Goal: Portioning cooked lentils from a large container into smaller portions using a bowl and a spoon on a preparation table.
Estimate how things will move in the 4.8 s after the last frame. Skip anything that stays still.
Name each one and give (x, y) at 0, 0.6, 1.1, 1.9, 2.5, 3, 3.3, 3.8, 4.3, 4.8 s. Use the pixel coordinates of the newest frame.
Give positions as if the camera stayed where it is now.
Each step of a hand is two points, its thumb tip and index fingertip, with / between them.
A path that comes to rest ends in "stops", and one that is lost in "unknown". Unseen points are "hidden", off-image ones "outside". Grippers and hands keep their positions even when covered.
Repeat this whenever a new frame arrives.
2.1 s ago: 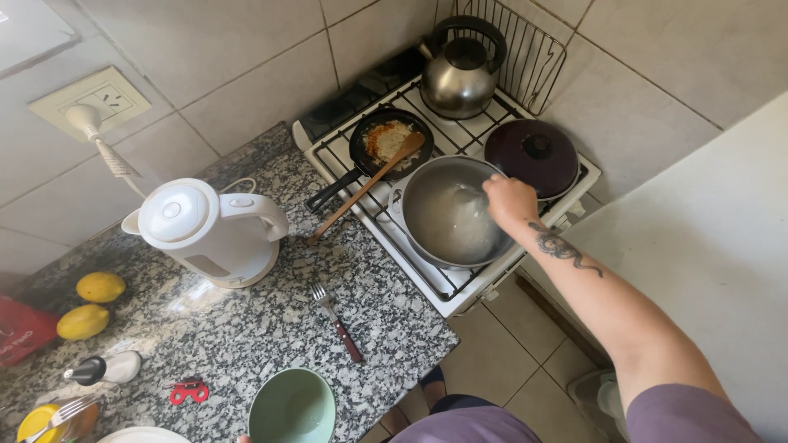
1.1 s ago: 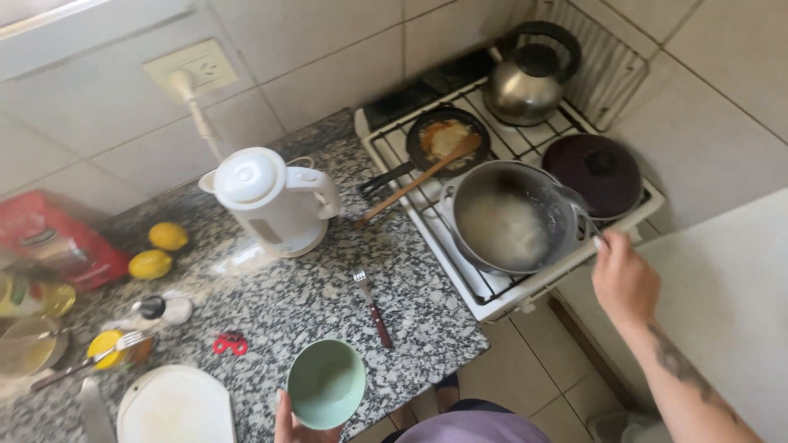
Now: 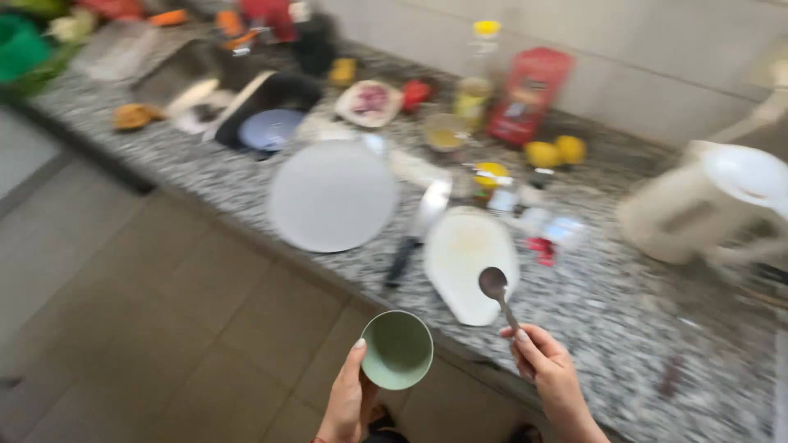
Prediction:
small green bowl: (395, 349) (185, 198) (207, 72) hidden hidden hidden (208, 67) (212, 108) (180, 190) outside
metal spoon: (505, 308) (282, 175) (269, 103) (237, 54) (250, 61) (262, 95) (250, 109) (219, 86) (88, 180) outside
chrome faucet with lever: hidden (254, 30) (254, 30) (271, 47) (278, 53) (271, 44) (256, 30) (256, 30) hidden hidden
left hand: (362, 343)/(379, 333) (156, 181)/(176, 185) (220, 49)/(210, 50) (274, 32)/(279, 19) (283, 39)/(283, 23) (275, 36)/(280, 19) (230, 57)/(226, 47) (211, 96)/(230, 102) (190, 166)/(214, 212) outside
right hand: (521, 337)/(506, 337) (291, 194)/(284, 193) (273, 116)/(274, 116) (235, 52)/(247, 63) (251, 73)/(252, 66) (257, 105)/(261, 101) (243, 132)/(244, 114) (208, 102)/(221, 95) (58, 197)/(78, 192) outside

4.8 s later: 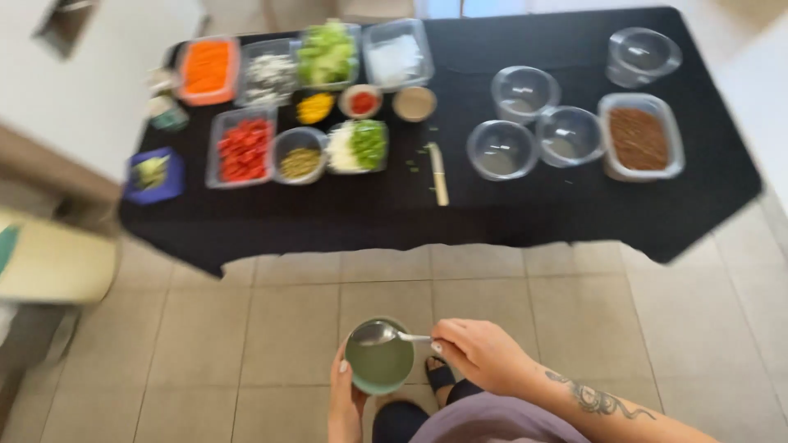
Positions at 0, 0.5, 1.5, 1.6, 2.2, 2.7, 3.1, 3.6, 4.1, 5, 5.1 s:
small green bowl: (379, 356) (468, 189) (660, 130) (669, 121) (669, 117) (658, 106) (658, 108) (655, 108) (647, 124) (654, 112) (654, 112)
metal spoon: (403, 336) (562, 178) (678, 96) (680, 108) (685, 110) (712, 83) (712, 76) (680, 124) (699, 110) (689, 92) (672, 107)
left hand: (344, 365)/(351, 341) (446, 173)/(453, 175) (640, 114)/(638, 119) (653, 107)/(644, 110) (650, 104)/(641, 104) (641, 97)/(629, 103) (637, 100)/(632, 99) (631, 102)/(631, 99) (626, 118)/(620, 119) (628, 107)/(624, 108) (630, 107)/(625, 109)
right hand: (437, 346)/(441, 349) (580, 199)/(571, 194) (691, 110)/(684, 104) (692, 120)/(688, 119) (698, 112)/(683, 110) (734, 90)/(716, 85) (740, 93)/(722, 81) (696, 124)/(676, 123) (717, 112)/(702, 110) (722, 112)/(702, 95) (697, 131)/(682, 108)

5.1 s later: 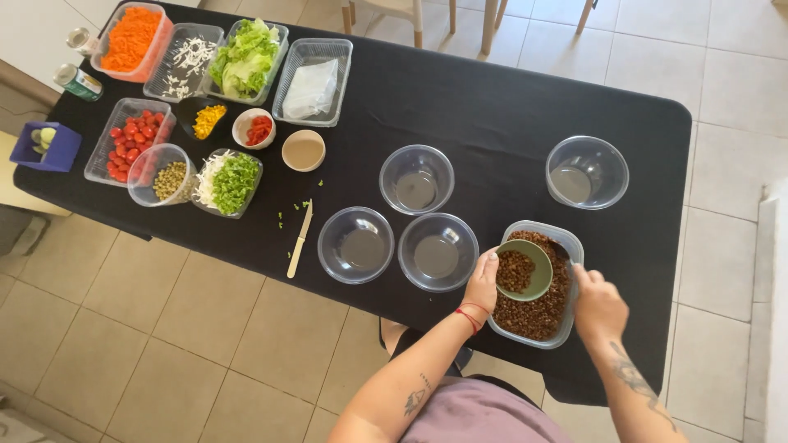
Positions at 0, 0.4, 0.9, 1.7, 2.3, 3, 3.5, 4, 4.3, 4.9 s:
small green bowl: (522, 269) (516, 273) (520, 273) (519, 278) (513, 283) (524, 275) (517, 289) (524, 273) (512, 279) (518, 284)
metal spoon: (569, 261) (557, 285) (577, 277) (562, 280) (564, 254) (561, 289) (588, 290) (564, 281) (608, 274) (587, 298)
right hand: (582, 303)/(578, 269) (571, 296)/(561, 281) (599, 295)/(583, 280) (586, 306)/(572, 285) (583, 281)/(566, 261) (568, 293)/(560, 281) (599, 298)/(591, 285) (595, 312)/(576, 288) (618, 311)/(609, 288) (599, 309)/(588, 292)

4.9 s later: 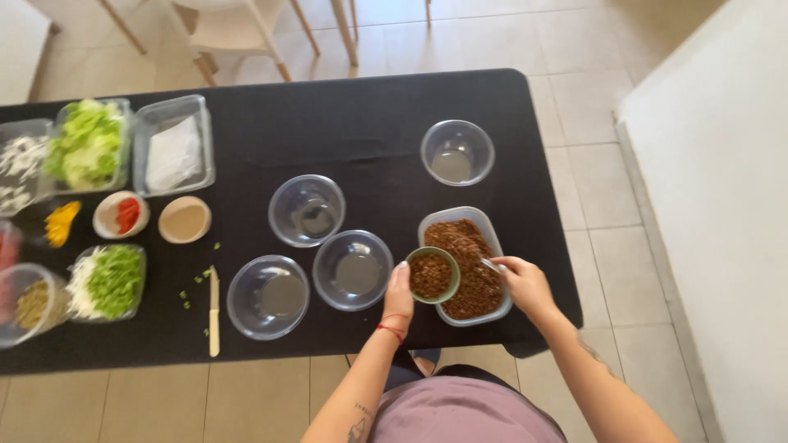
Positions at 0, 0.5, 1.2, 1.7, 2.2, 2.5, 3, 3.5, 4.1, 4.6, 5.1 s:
small green bowl: (432, 274) (445, 260) (440, 277) (429, 270) (440, 258) (429, 276) (430, 283) (448, 257) (444, 260) (418, 272) (424, 266)
metal spoon: (489, 265) (459, 255) (472, 259) (492, 254) (467, 258) (480, 231) (473, 263) (482, 259) (471, 266) (472, 236) (486, 260)
left hand: (404, 262)/(408, 259) (412, 251)/(420, 249) (411, 263)/(417, 260) (404, 256)/(408, 255) (412, 245)/(416, 243) (403, 261)/(407, 260) (405, 266)/(407, 265) (422, 244)/(424, 242) (418, 248)/(420, 242) (392, 265)/(393, 259) (398, 256)/(400, 251)
right hand: (501, 271)/(488, 260) (504, 281)/(476, 262) (482, 264)/(469, 253) (504, 263)/(493, 251) (507, 281)/(483, 262) (501, 251)/(487, 234) (486, 267)/(475, 261) (507, 274)/(488, 257) (495, 284)/(481, 272) (487, 260)/(475, 246) (497, 267)/(487, 258)

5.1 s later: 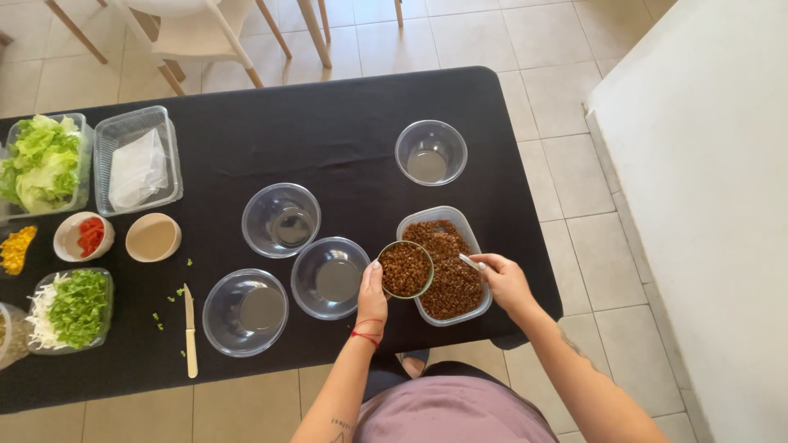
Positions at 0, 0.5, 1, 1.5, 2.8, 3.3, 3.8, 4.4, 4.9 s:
small green bowl: (405, 269) (428, 260) (425, 261) (415, 264) (378, 286) (353, 283) (313, 273) (325, 279) (355, 281)
metal spoon: (467, 260) (458, 259) (450, 271) (469, 252) (452, 255) stops
clear round plastic bowl: (332, 278) (332, 278) (332, 278) (332, 278) (332, 278) (332, 278) (332, 278) (336, 284) (348, 284)
left hand: (378, 261)/(381, 255) (401, 250)/(403, 245) (394, 255)/(401, 246) (384, 259)/(388, 252) (293, 356)/(314, 353) (246, 346)/(261, 339) (292, 325)/(301, 330) (298, 316)/(303, 332) (294, 313)/(299, 338)
right hand: (478, 266)/(468, 258) (492, 286)/(471, 269) (478, 284)/(464, 273) (486, 264)/(478, 256) (404, 292)/(400, 277) (374, 297)/(377, 279) (317, 298)/(308, 277) (331, 299)/(349, 280) (376, 294)/(383, 285)

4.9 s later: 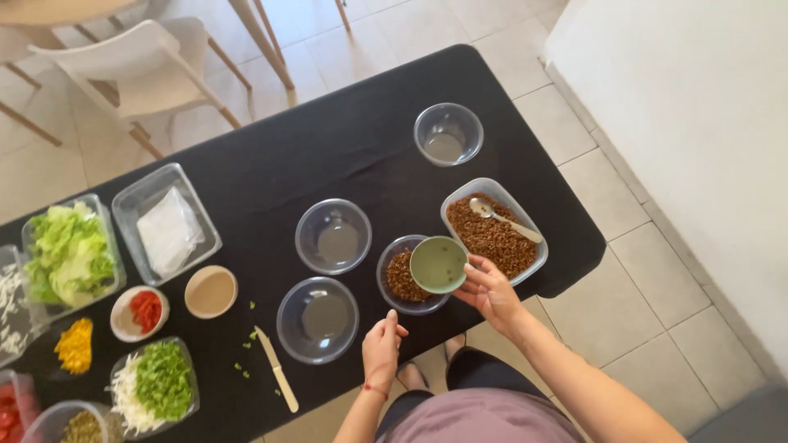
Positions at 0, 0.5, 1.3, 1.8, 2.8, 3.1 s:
small green bowl: (438, 265) (458, 279) (495, 275) (521, 264) (513, 237) (511, 267)
metal spoon: (504, 219) (508, 217) (501, 196) (503, 209) (519, 202) (495, 198)
left hand: (393, 311)/(405, 332) (432, 272)/(436, 268) (474, 272)/(472, 269) (499, 257)/(501, 255) (493, 227)/(484, 227) (490, 264)/(485, 258)
right hand: (465, 269)/(464, 260) (527, 243)/(531, 231) (536, 202)/(519, 192) (531, 216)/(521, 217) (562, 198)/(545, 197) (533, 208)/(513, 200)

